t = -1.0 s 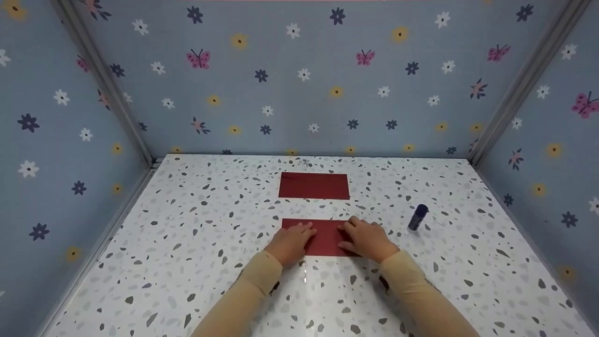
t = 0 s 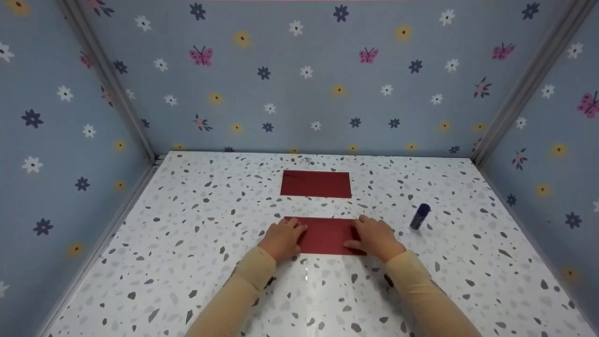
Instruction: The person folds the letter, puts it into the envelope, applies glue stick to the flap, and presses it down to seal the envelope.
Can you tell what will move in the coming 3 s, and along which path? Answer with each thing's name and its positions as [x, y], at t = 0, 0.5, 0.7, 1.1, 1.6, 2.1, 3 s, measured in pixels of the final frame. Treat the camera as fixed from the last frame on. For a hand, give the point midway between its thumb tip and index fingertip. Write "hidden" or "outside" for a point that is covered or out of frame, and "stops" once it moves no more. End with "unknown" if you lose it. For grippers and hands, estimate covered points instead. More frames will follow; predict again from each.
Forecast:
red envelope: [324, 236] [324, 236] [324, 236] [324, 236] [322, 236] [319, 228] [314, 213]
left hand: [297, 232] [296, 231] [296, 231] [298, 237] [295, 255] [293, 246] [291, 231]
right hand: [342, 232] [342, 232] [341, 231] [343, 236] [343, 254] [337, 245] [332, 231]

